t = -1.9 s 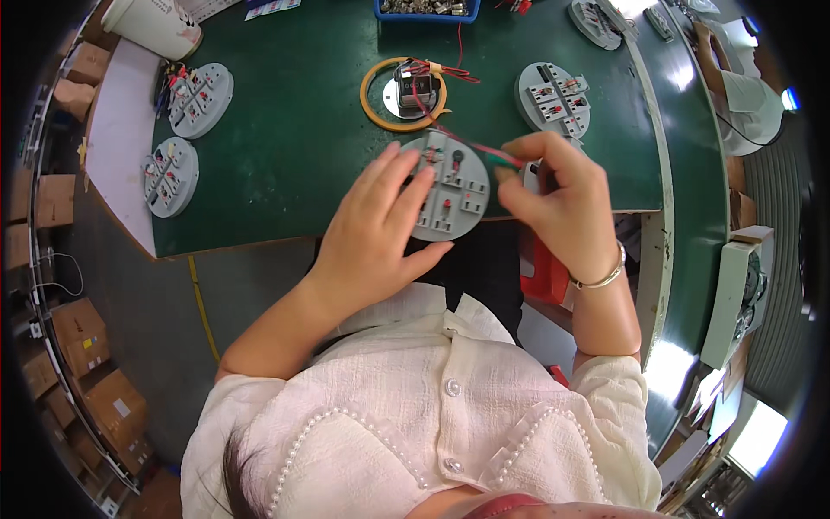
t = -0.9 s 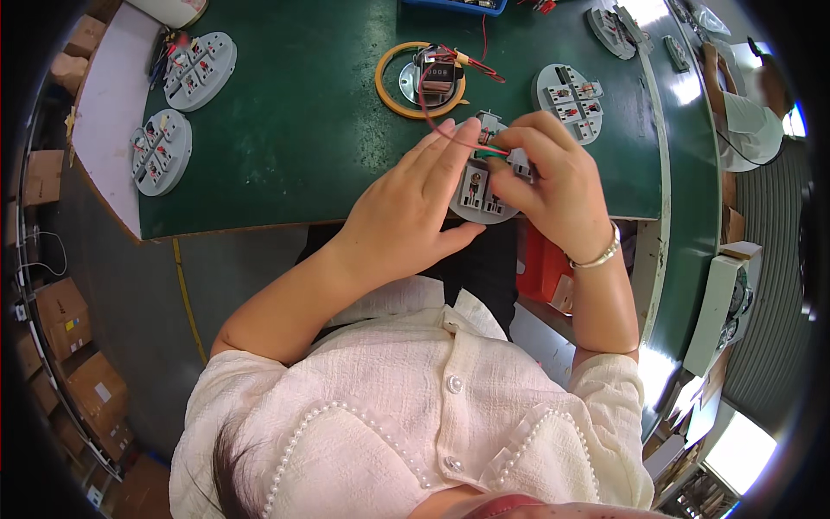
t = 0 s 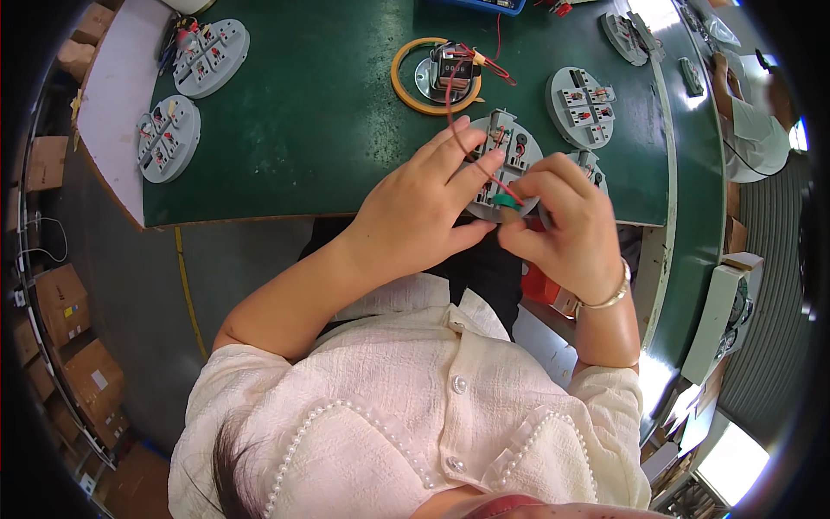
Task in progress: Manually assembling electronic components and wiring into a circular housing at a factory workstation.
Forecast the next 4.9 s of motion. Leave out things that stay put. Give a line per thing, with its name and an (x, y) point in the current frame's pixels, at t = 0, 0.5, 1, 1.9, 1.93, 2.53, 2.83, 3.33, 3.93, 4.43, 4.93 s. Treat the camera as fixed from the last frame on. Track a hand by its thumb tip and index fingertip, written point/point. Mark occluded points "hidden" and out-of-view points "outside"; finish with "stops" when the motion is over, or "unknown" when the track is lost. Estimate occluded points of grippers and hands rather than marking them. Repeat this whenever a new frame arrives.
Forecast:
round gray plastic housing: (495, 169) (500, 166) (502, 167) (521, 166) (523, 166) (520, 171) (504, 196) (494, 218) (548, 246) (689, 284) (705, 309)
red test lead with green connector: (506, 200) (547, 170) (543, 167) (604, 188) (605, 188) (600, 188) (590, 189) (577, 212) (566, 177) stops
left hand: (479, 219)/(501, 152) (482, 218)/(503, 159) (482, 219)/(502, 162) (480, 218)/(506, 158) (480, 218)/(506, 157) (477, 221)/(497, 161) (456, 250)/(478, 188) (446, 268)/(471, 212) (477, 288)/(519, 247) (428, 87)/(468, 35) (421, 92)/(463, 42)
right hand: (511, 217)/(519, 194) (552, 192)/(557, 172) (556, 182)/(560, 162) (610, 205)/(617, 188) (610, 204)/(616, 188) (605, 202)/(609, 184) (594, 203)/(598, 188) (575, 224)/(581, 204) (575, 264)/(569, 221) (699, 292)/(696, 299) (568, 189)/(577, 152)

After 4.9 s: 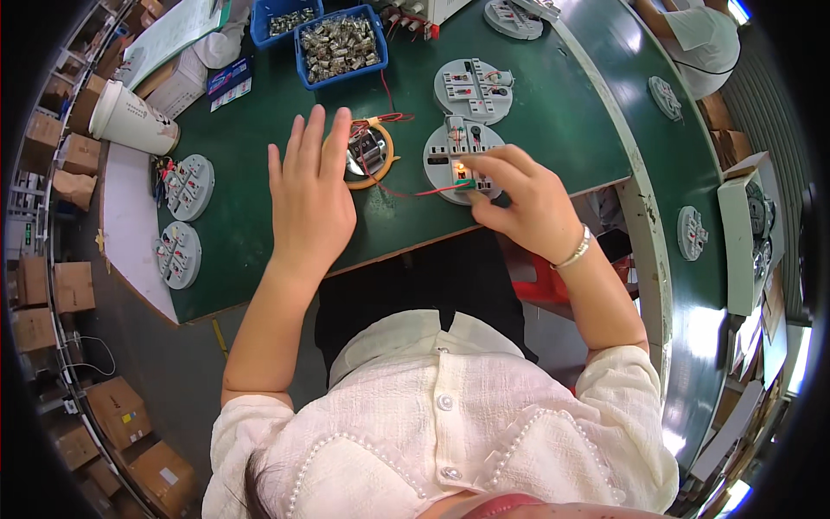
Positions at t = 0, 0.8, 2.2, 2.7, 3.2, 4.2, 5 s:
round gray plastic housing: (464, 161) (449, 172) (440, 166) (440, 164) (436, 161) (428, 158) (671, 168)
red test lead with green connector: (466, 186) (482, 193) (490, 173) (494, 160) (463, 153) (451, 194) (451, 194)
left hand: (332, 171)/(340, 120) (459, 223)/(435, 170) (466, 221)/(450, 165) (468, 220)/(453, 163) (468, 220)/(443, 161) (424, 227)/(398, 164) (354, 177)/(368, 130)
right hand: (489, 193)/(477, 158) (498, 207)/(483, 185) (513, 186)/(505, 165) (505, 179)/(496, 154) (486, 166)/(479, 143) (483, 215)/(469, 164) (672, 171)/(684, 162)

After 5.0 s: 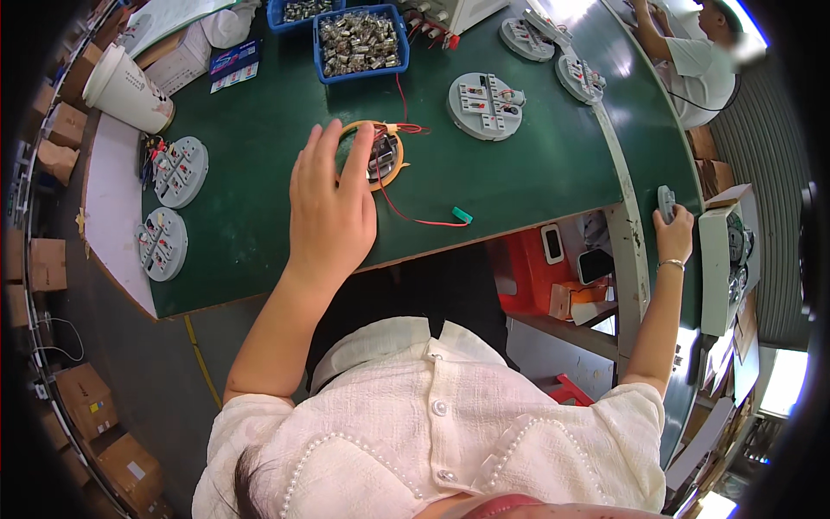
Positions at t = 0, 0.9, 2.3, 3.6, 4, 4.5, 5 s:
round gray plastic housing: (667, 205) (673, 289) stops
round gray plastic housing: (485, 106) (485, 106) (485, 106) (458, 207) (426, 233) (416, 224) (415, 223)
red test lead with green connector: (462, 215) (448, 212) (564, 167) (489, 193) (523, 164) (518, 171) (519, 171)
metal tally counter with yellow ring: (376, 156) (371, 152) (373, 157) (320, 160) stops
left hand: (358, 183)/(381, 137) (383, 139)/(371, 109) (369, 158)/(375, 124) (473, 256)/(463, 195) (393, 237)/(438, 192) (312, 196)/(444, 177) (313, 203)/(436, 177)
right hand: (667, 207)/(680, 200) (438, 216)/(434, 197) (559, 168)/(548, 151) (500, 191)/(494, 181) (534, 165)/(525, 160) stops

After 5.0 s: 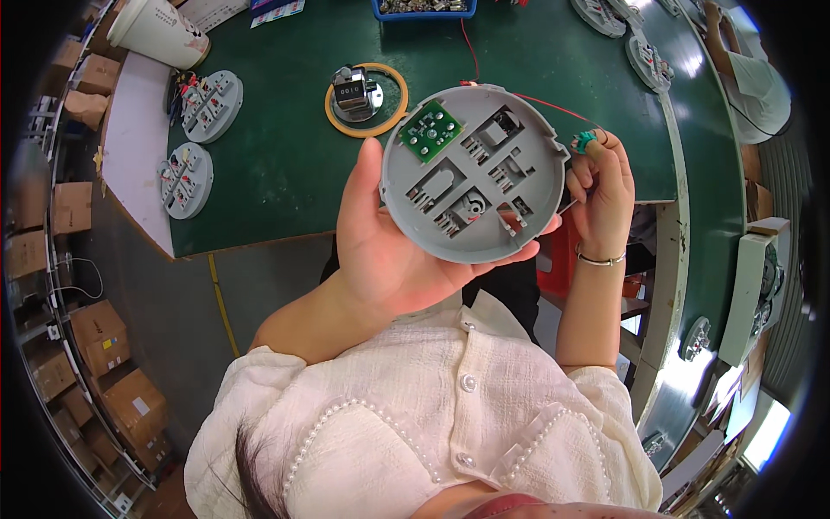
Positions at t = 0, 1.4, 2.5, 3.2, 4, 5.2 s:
round gray plastic housing: (473, 174) (531, 171) (538, 170) (545, 168) (550, 173) (675, 179)
red test lead with green connector: (585, 140) (525, 164) (562, 193) (573, 175) (571, 198) (459, 216)
left hand: (357, 135)/(501, 127) (520, 226)/(511, 125) (523, 226)/(526, 128) (529, 230)/(534, 147) (533, 233)/(538, 150) (393, 116)/(361, 67)
right hand: (595, 141)/(591, 133) (531, 174)/(532, 153) (567, 203)/(571, 183) (577, 189)/(580, 174) (579, 211)/(583, 194) (654, 189)/(654, 172)

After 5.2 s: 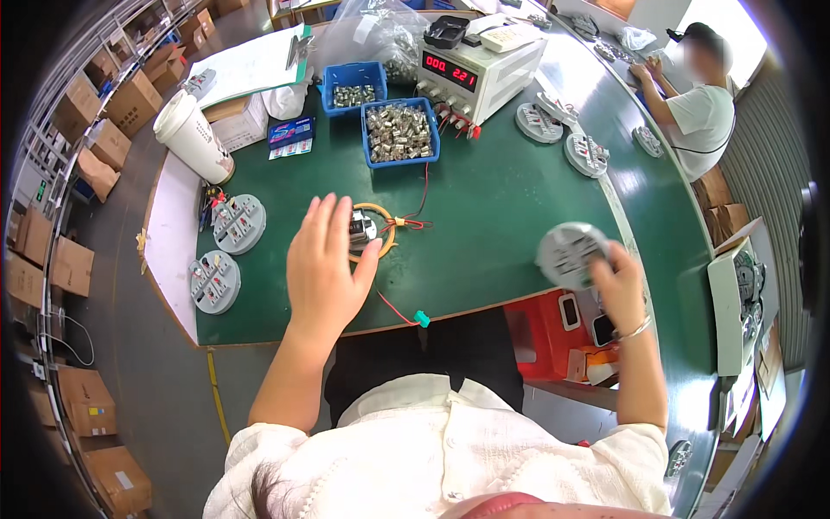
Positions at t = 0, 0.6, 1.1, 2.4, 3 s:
round gray plastic housing: (575, 256) (665, 234) (680, 260) stops
round gray plastic housing: (558, 108) (558, 108) (556, 106) (520, 159) (520, 159)
round gray plastic housing: (586, 154) (586, 154) (586, 154) (572, 161) (542, 221)
right hand: (597, 263)/(596, 248) (633, 221)/(651, 208) (552, 113)/(572, 98) (566, 151)/(579, 134) (524, 249)/(534, 209)

